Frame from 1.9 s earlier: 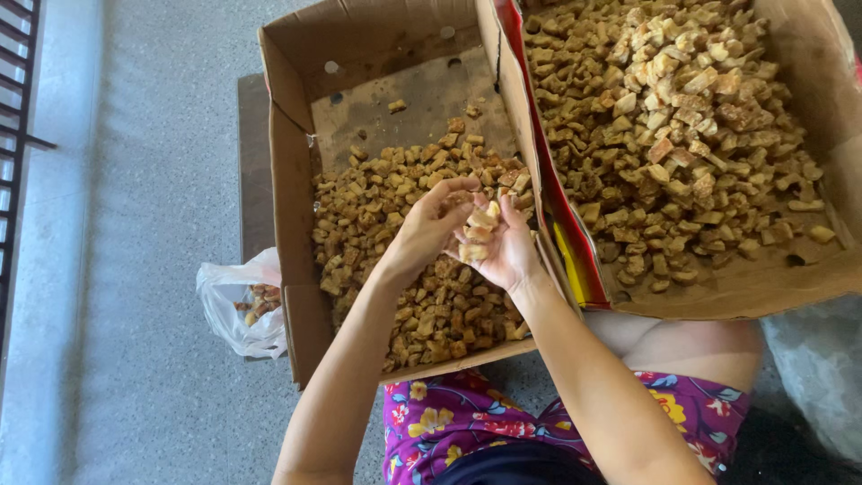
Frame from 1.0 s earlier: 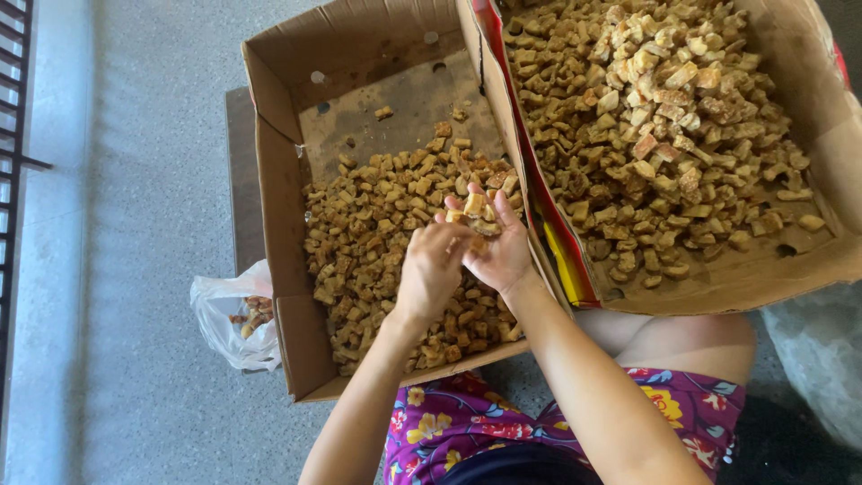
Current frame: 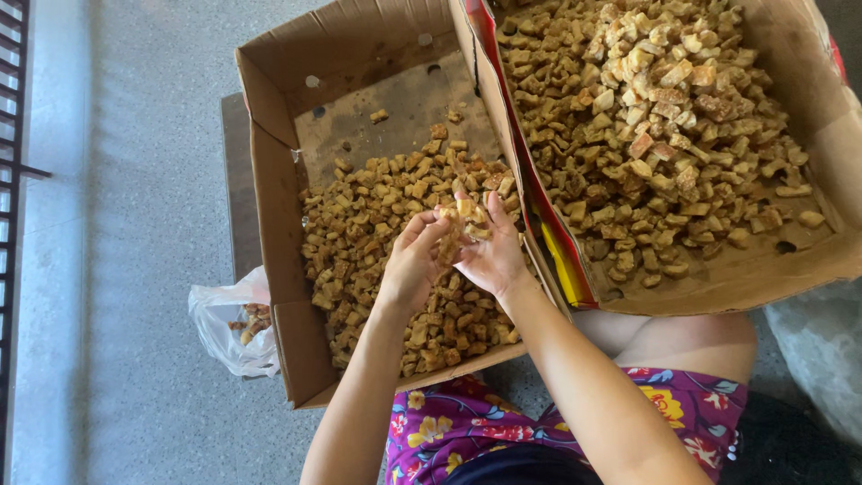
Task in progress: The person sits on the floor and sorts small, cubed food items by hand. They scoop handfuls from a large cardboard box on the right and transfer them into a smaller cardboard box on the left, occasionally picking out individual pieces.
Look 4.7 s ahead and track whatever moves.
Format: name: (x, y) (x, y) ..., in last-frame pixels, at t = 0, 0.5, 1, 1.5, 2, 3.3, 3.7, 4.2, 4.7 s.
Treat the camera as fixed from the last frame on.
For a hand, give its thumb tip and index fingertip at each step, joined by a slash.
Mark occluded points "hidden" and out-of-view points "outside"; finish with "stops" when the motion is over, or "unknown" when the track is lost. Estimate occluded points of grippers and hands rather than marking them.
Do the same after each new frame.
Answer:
handful of golden food cubes: (465, 224) (479, 223) (468, 227) (476, 228) (480, 231) (519, 180) (731, 65) hidden hidden
left hand: (439, 221)/(446, 219) (456, 219)/(461, 189) (426, 220)/(427, 206) (311, 248)/(316, 241) (337, 273)/(335, 263) (395, 223)/(387, 202) (524, 227)/(507, 165) (504, 281)/(490, 225) (431, 264)/(425, 243)
right hand: (497, 194)/(456, 193) (511, 190)/(454, 192) (505, 191)/(457, 192) (506, 189)/(471, 195) (504, 192)/(474, 198) (547, 139)/(509, 136) (793, 22)/(748, 38) (588, 94)/(585, 94) (495, 209)/(478, 215)

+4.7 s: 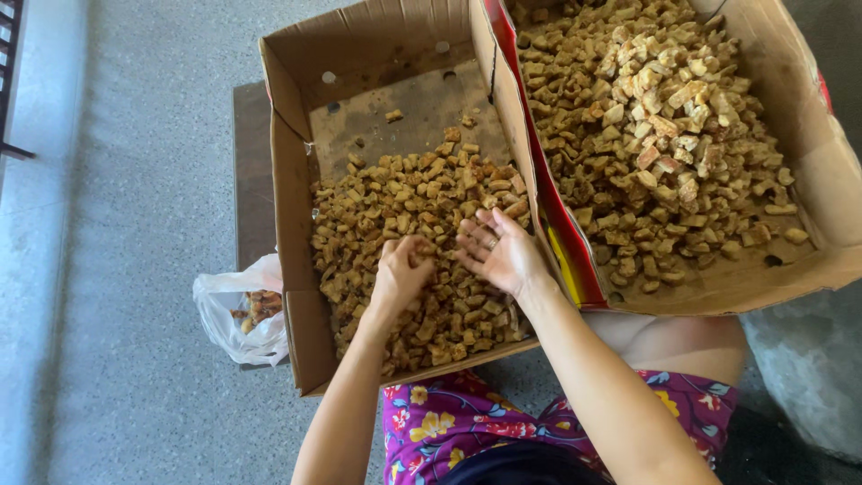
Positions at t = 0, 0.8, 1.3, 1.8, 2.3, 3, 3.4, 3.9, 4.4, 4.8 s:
handful of golden food cubes: (419, 253) (481, 230) (486, 233) (488, 234) (484, 235) (485, 234) (490, 234) (488, 231) (659, 120) hidden
left hand: (432, 259)/(426, 239) (450, 284)/(426, 257) (445, 261)/(470, 248) (465, 253)/(481, 188) (458, 246)/(435, 192) (450, 236)/(451, 220) (476, 226)/(481, 200) (412, 218)/(410, 209) (456, 284)/(425, 250) (454, 304)/(429, 258)
right hand: (495, 209)/(479, 214) (503, 205)/(480, 201) (506, 210)/(473, 210) (500, 207)/(472, 210) (503, 206)/(472, 209) (507, 206)/(477, 208) (508, 205)/(475, 215) (508, 203)/(482, 208) (691, 80)/(668, 90) (732, 3)/(722, 17)

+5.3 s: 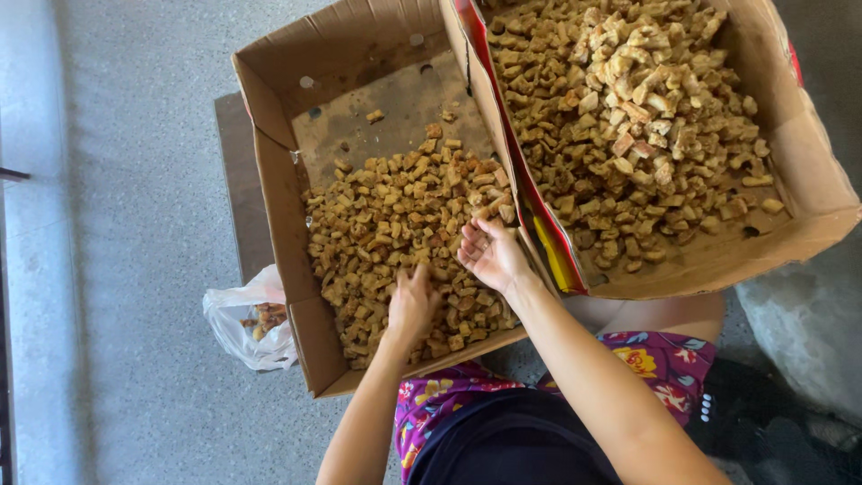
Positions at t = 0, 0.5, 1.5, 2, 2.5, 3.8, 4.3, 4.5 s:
handful of golden food cubes: hidden (470, 234) (473, 234) (472, 247) (474, 233) (472, 232) (470, 226) (526, 164)
left hand: (439, 288)/(426, 267) (424, 223)/(419, 210) (422, 318)/(429, 284) (472, 221)/(478, 222) (437, 214)/(442, 203) (393, 271)/(383, 249) (397, 270)/(389, 249) (398, 272)/(390, 252)
right hand: (479, 216)/(474, 220) (490, 203)/(457, 207) (485, 207)/(466, 202) (495, 200)/(459, 209) (499, 198)/(463, 204) (489, 202)/(465, 203) (484, 194)/(463, 198) (545, 126)/(528, 138)

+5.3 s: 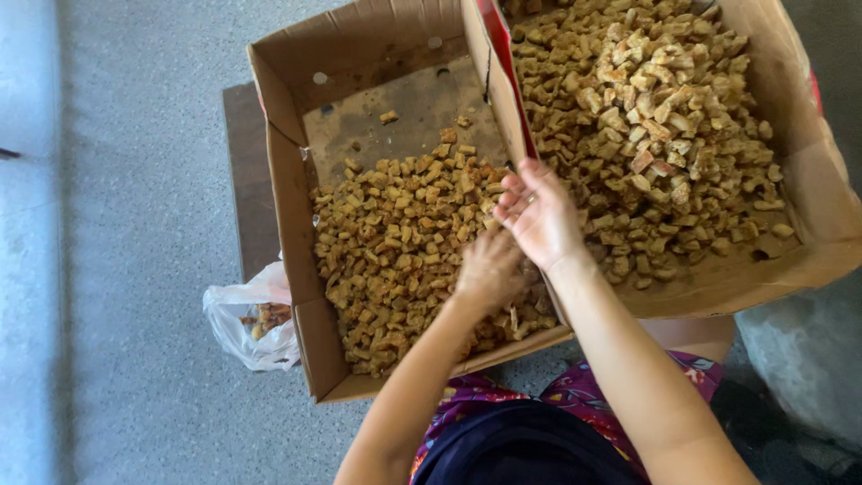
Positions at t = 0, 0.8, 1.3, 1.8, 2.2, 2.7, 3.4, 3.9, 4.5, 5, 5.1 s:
handful of golden food cubes: hidden hidden hidden hidden hidden hidden hidden (420, 245) (478, 235) stops
single golden food cube: hidden hidden (386, 264) (266, 302) hidden hidden hidden hidden hidden hidden hidden
left hand: (531, 283)/(518, 249) (413, 259)/(408, 256) (377, 276)/(374, 256) (263, 309)/(251, 300) (326, 236)/(318, 227) (502, 241)/(506, 213) (508, 296)/(498, 239) (438, 251)/(427, 239) (400, 223)/(377, 206) (416, 293)/(385, 270) (421, 302)/(399, 275)
right hand: (525, 169)/(521, 168) (481, 240)/(484, 215) (481, 233)/(483, 216) (483, 231)/(484, 213) (501, 211)/(494, 204) (504, 212)/(504, 201) (488, 219)/(493, 206) (507, 199)/(485, 202) (498, 206)/(472, 202) (489, 216)/(478, 209) (495, 211)/(479, 205)

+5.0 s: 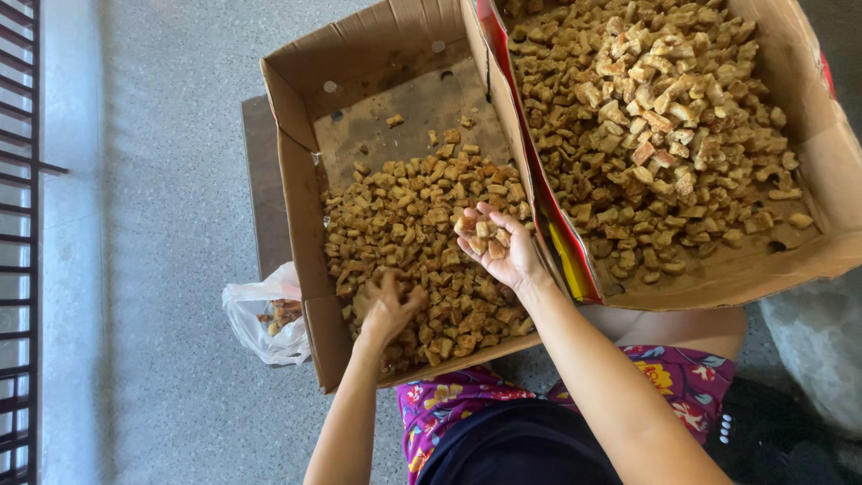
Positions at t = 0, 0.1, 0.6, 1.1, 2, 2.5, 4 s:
handful of golden food cubes: (483, 234) (485, 233) (487, 234) (492, 241) (493, 233) (489, 240) (627, 62)
left hand: (424, 293)/(393, 271) (429, 302)/(407, 276) (485, 224)/(479, 216) (490, 209)/(500, 194) (430, 293)/(430, 272) (464, 250)/(493, 218) (392, 263)/(387, 246)
right hand: (492, 215)/(480, 207) (497, 209)/(481, 203) (517, 199)/(474, 202) (516, 200)/(472, 208) (518, 201)/(485, 204) (519, 196)/(472, 195) (690, 30)/(636, 49)

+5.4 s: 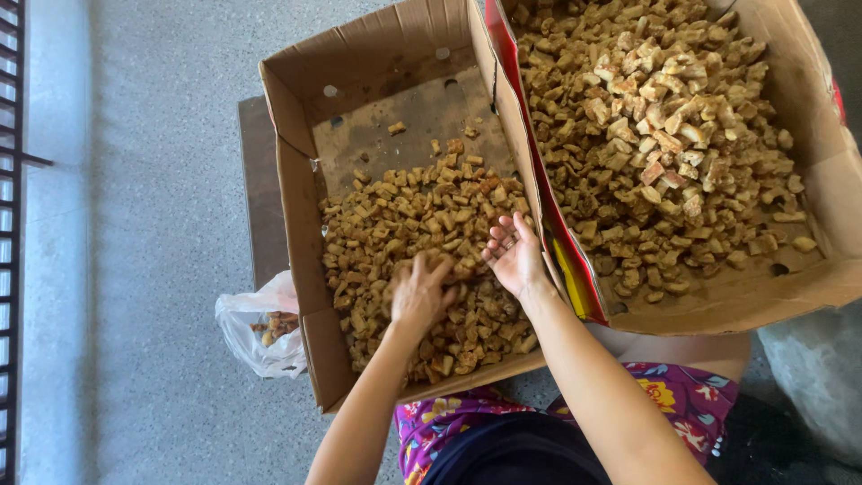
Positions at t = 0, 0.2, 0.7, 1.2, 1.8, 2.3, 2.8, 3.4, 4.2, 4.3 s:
left hand: (456, 291)/(445, 262) (413, 277)/(407, 271) (472, 217)/(478, 204) (432, 288)/(398, 253) (420, 306)/(396, 277) (421, 254)/(428, 243) (482, 220)/(492, 207) (478, 268)/(480, 254) (251, 338)/(244, 334) (251, 339)/(243, 336)
right hand: (518, 215)/(506, 224) (516, 211)/(505, 220) (505, 207)/(470, 216) (509, 209)/(481, 216) (502, 214)/(479, 210) (505, 214)/(475, 205) (510, 212)/(473, 218) (515, 211)/(480, 211) stops

